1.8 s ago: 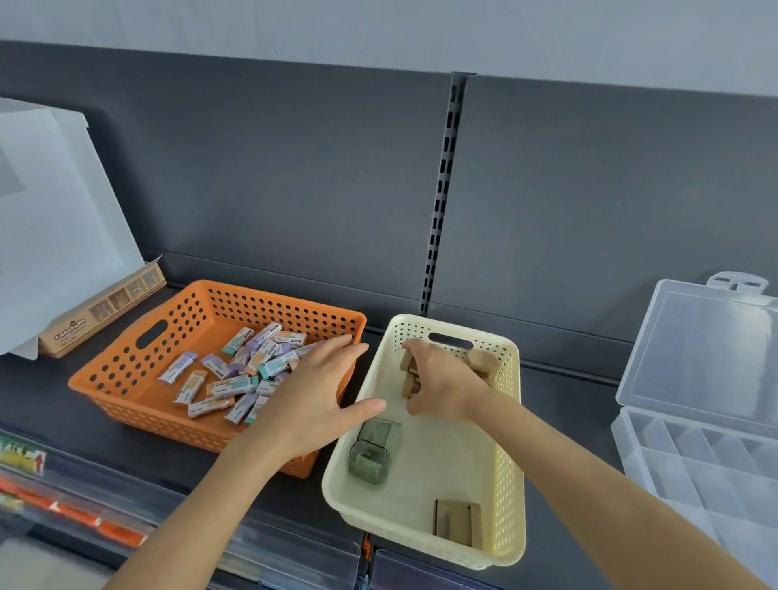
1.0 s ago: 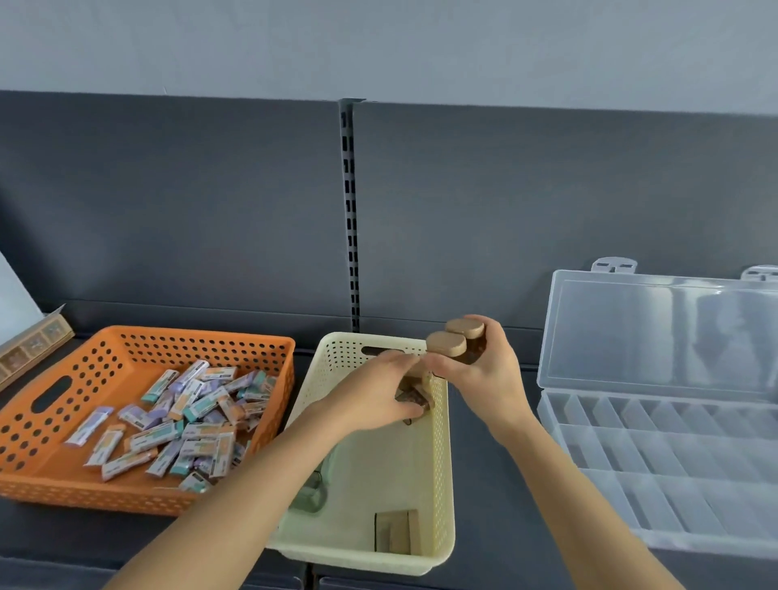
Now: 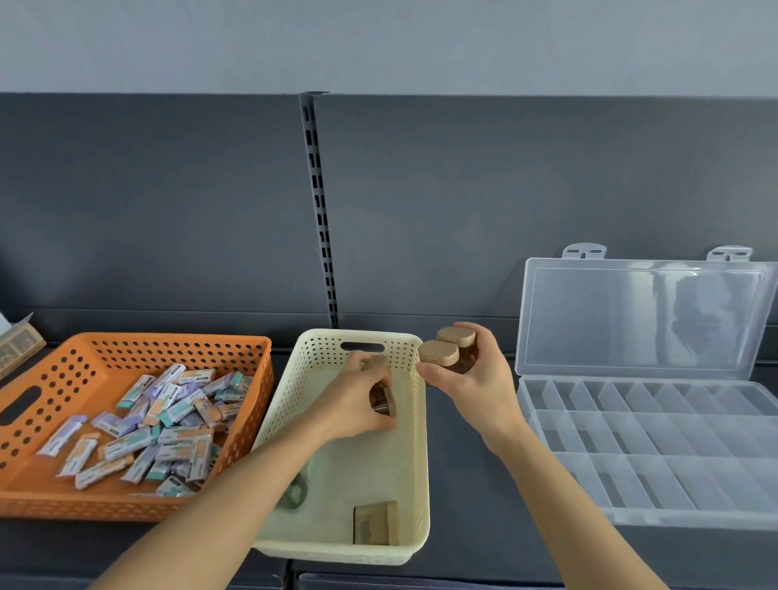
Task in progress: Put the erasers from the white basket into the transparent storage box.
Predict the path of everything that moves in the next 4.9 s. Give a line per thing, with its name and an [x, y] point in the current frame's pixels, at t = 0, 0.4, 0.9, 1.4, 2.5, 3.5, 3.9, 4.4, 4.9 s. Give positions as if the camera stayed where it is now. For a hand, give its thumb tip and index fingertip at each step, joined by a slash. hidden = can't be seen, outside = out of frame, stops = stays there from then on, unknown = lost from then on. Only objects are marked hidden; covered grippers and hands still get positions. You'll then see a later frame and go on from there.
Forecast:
pair of brown cased erasers: [449, 348] [439, 353] [456, 369] [634, 419] outside outside outside outside outside
pair of brown cased erasers: [379, 387] [357, 370] [360, 353] [521, 372] outside outside outside outside outside
left hand: [395, 422]/[391, 388] [381, 399]/[373, 376] [386, 385]/[379, 355] [550, 418]/[547, 373] outside outside outside outside outside
right hand: [417, 368]/[448, 327] [409, 370]/[437, 333] [421, 373]/[461, 341] [590, 407]/[638, 378] outside outside outside outside outside

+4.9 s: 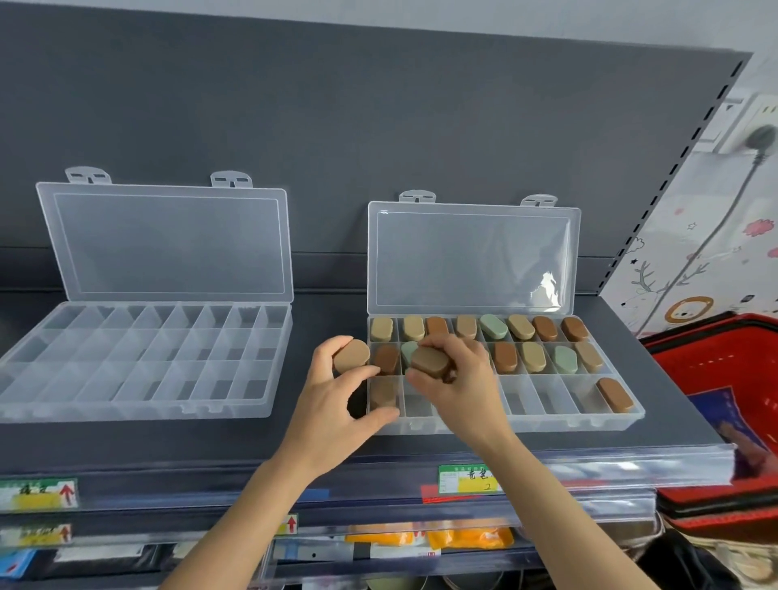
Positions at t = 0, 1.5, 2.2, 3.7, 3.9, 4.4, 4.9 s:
pair of brown cased erasers: [432, 362] [477, 376] [478, 382] [488, 387] stops
pair of brown cased erasers: [367, 373] [408, 396] [407, 395] [422, 390] stops
left hand: [395, 407]/[382, 373] [432, 413]/[421, 348] [439, 413]/[426, 347] [220, 434]/[190, 363] [43, 484]/[17, 399] outside outside
right hand: [408, 369]/[419, 342] [431, 381]/[472, 365] [503, 376]/[504, 348] [280, 418]/[293, 361] [148, 448]/[168, 391] outside outside

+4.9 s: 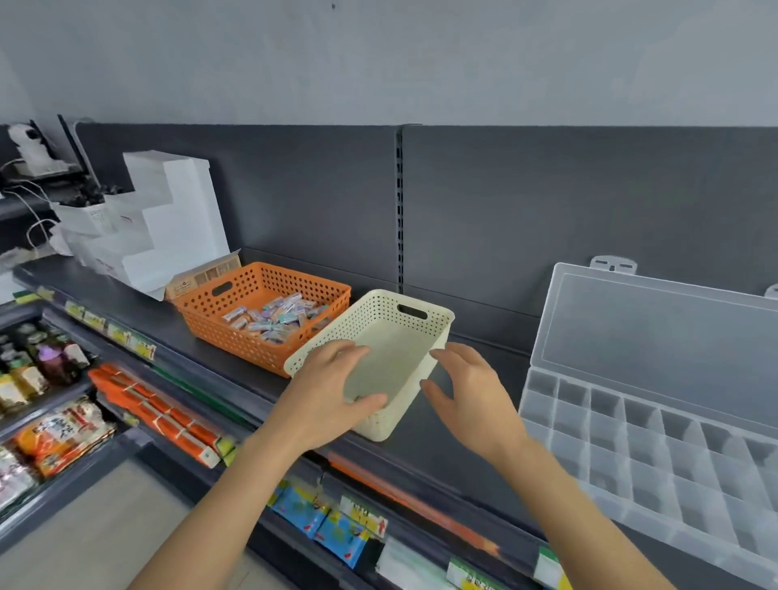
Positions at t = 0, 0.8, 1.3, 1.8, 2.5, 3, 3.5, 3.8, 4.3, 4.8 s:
green cased eraser: [329, 366] [329, 366] [335, 325] [329, 330] [378, 371] [373, 365] [367, 338] [399, 335] [575, 453] outside
green cased eraser: [346, 358] [346, 358] [346, 358] [371, 340] [400, 317] [412, 310] [430, 315] [474, 344] [712, 522] outside
tan cased eraser: hidden [365, 400] [365, 400] [365, 400] [370, 395] [371, 368] [375, 332] [410, 330] [605, 456] outside
left hand: [384, 389]/[371, 338] [332, 352]/[349, 323] [337, 328]/[343, 315] [332, 332]/[341, 325] [370, 398]/[384, 380] [369, 382]/[368, 370] [376, 348]/[389, 330] [411, 350]/[420, 329] [612, 497]/[631, 456] outside
right hand: [424, 378]/[431, 346] [354, 360]/[360, 339] [356, 352]/[364, 334] [371, 344]/[370, 339] [398, 325]/[397, 304] [405, 315]/[414, 295] [423, 321]/[433, 298] [468, 351]/[491, 330] [706, 540]/[750, 498] outside

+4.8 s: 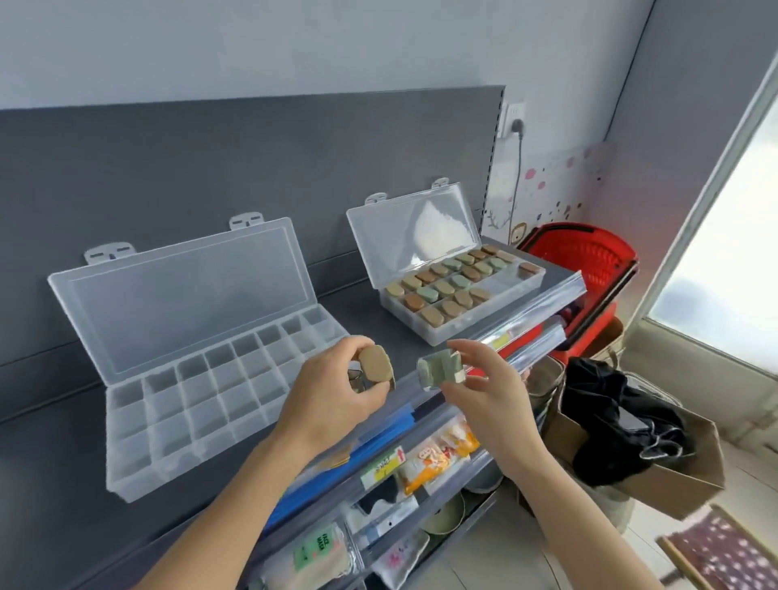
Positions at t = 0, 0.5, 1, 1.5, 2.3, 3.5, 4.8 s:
green cased eraser: [357, 377] [452, 281] [491, 258] [495, 258] [500, 257] hidden hidden
green cased eraser: [440, 369] [515, 294] [534, 261] [523, 267] [506, 278] stops
tan cased eraser: [374, 364] [463, 281] [500, 262] [499, 284] stops
left hand: [392, 382]/[385, 353] [475, 292]/[470, 273] [512, 267]/[501, 248] [513, 286]/[497, 266] [494, 241]/[492, 250] [494, 285]/[475, 274] [479, 284]/[450, 270]
right hand: [446, 384]/[445, 340] [516, 296]/[521, 272] [533, 263]/[537, 248] [518, 270]/[517, 256] [521, 260]/[513, 256] [504, 275]/[500, 279] [492, 276]/[478, 272]

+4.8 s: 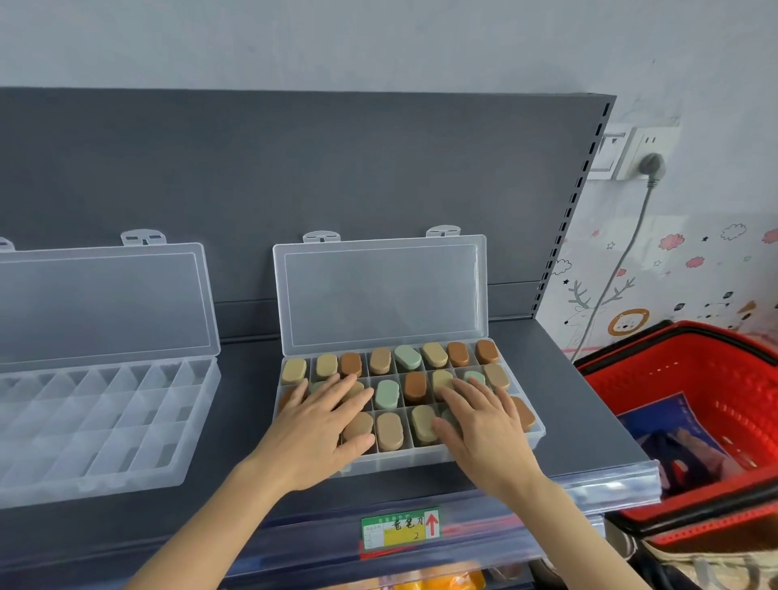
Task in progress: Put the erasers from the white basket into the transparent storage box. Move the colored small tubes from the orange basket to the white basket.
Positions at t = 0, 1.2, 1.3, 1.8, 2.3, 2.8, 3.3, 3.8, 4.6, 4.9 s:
left hand: [372, 431]/[375, 375] outside outside outside outside outside outside outside outside outside
right hand: [435, 412]/[435, 389] [53, 522]/[105, 450] outside/[18, 467] outside outside outside outside outside outside outside

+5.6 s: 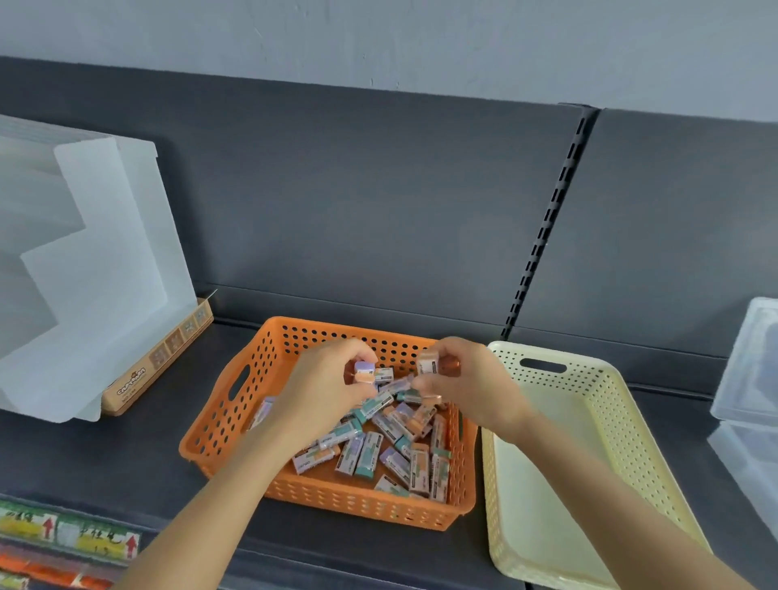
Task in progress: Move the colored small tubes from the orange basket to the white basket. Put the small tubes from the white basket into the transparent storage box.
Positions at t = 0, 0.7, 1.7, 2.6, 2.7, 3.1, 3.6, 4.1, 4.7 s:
small purple and orange tubes: [363, 372] [586, 375] outside [767, 444] [769, 445] outside outside outside hidden
small orange and white tubes: [427, 367] [682, 397] outside outside outside outside outside outside hidden
left hand: [375, 382]/[378, 356] [591, 392]/[603, 375] [767, 425]/[777, 421] [764, 429]/[762, 416] [765, 429]/[763, 418] [776, 424]/[767, 387] [686, 405]/[657, 349] [423, 393]/[412, 352] [359, 437]/[361, 400]
right hand: [411, 375]/[418, 363] [661, 404]/[672, 389] outside outside/[777, 434] outside/[775, 431] outside [714, 401]/[690, 364] [484, 388]/[474, 361] [399, 393]/[387, 379]

